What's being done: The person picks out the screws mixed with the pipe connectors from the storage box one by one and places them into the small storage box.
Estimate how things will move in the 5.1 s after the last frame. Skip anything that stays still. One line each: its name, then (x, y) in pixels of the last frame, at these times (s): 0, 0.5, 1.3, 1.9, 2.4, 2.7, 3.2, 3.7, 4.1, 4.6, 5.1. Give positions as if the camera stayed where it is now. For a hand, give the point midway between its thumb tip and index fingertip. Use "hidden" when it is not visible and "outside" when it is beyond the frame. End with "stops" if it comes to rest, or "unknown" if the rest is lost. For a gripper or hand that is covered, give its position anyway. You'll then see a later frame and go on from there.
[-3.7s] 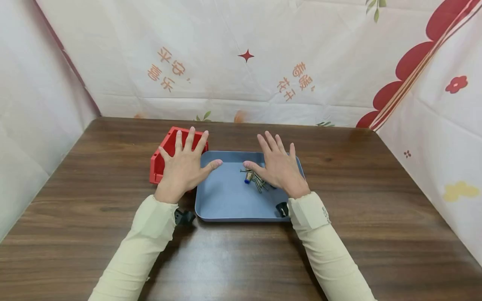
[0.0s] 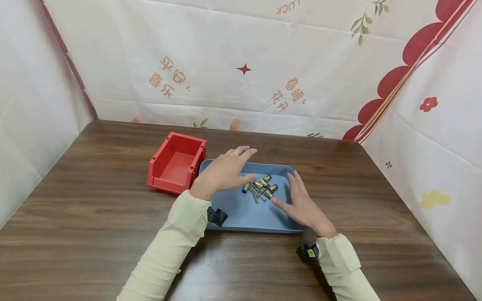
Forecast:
thin metal screw: (255, 196) (255, 196) (255, 196) (255, 196) (255, 196) (247, 190) (248, 191) (250, 189) stops
left hand: (263, 165) (261, 174) (258, 186) (257, 189) stops

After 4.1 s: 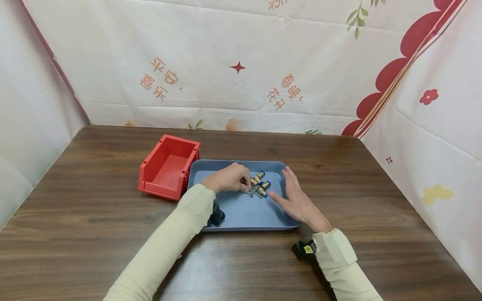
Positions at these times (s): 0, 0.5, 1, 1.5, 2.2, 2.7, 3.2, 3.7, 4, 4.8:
thin metal screw: (249, 193) (250, 193) (249, 192) (249, 179) (218, 151) (191, 150) (184, 153) hidden hidden hidden
left hand: (257, 191) (256, 193) (255, 192) (257, 178) (224, 151) (195, 150) (191, 153) (189, 153) (189, 153) (212, 151)

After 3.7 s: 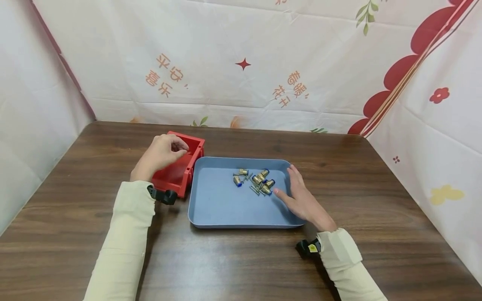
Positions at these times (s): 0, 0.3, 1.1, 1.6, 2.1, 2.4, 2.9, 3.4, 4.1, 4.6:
left hand: (194, 150) (193, 150) (216, 148) (251, 159) (267, 180) (267, 185) (264, 182) (259, 180) stops

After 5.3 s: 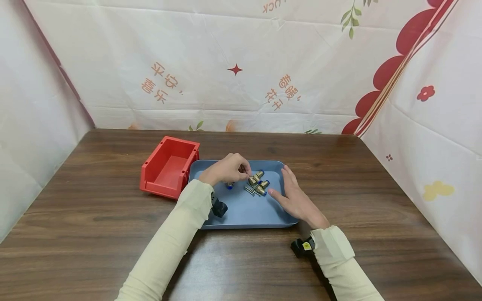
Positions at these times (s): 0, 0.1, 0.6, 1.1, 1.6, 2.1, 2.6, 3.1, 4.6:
thin metal screw: (249, 176) (249, 176) (250, 173) (248, 166) (230, 158) (202, 150) (184, 152) (181, 153) hidden
left hand: (257, 177) (257, 176) (258, 173) (255, 166) (236, 159) (207, 152) (189, 153) (185, 154) (210, 149)

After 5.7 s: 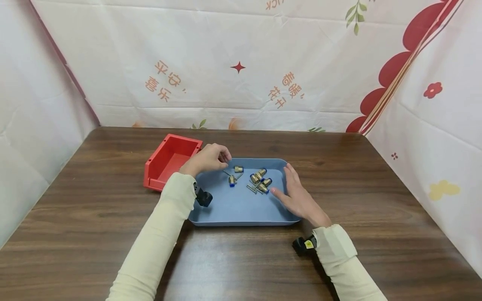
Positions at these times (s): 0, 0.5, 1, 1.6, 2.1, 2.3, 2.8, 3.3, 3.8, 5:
thin metal screw: (227, 173) (227, 173) (227, 173) (226, 176) (227, 176) (228, 175) (234, 170) (233, 164) (215, 153) (177, 151)
left hand: (236, 164) (237, 169) (237, 174) (236, 177) (237, 178) (238, 176) (242, 171) (240, 165) (221, 155) (183, 152)

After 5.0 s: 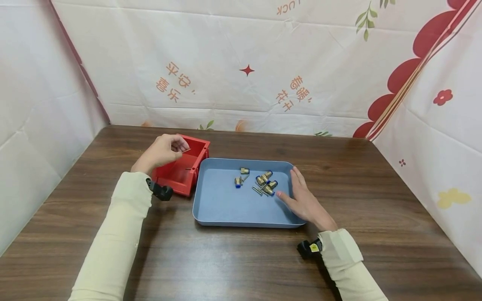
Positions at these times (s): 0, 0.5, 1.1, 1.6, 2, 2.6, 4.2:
thin metal screw: (186, 150) (189, 170) stops
left hand: (191, 152) (192, 152) (200, 152) (217, 150) (237, 154) (255, 168) (255, 180)

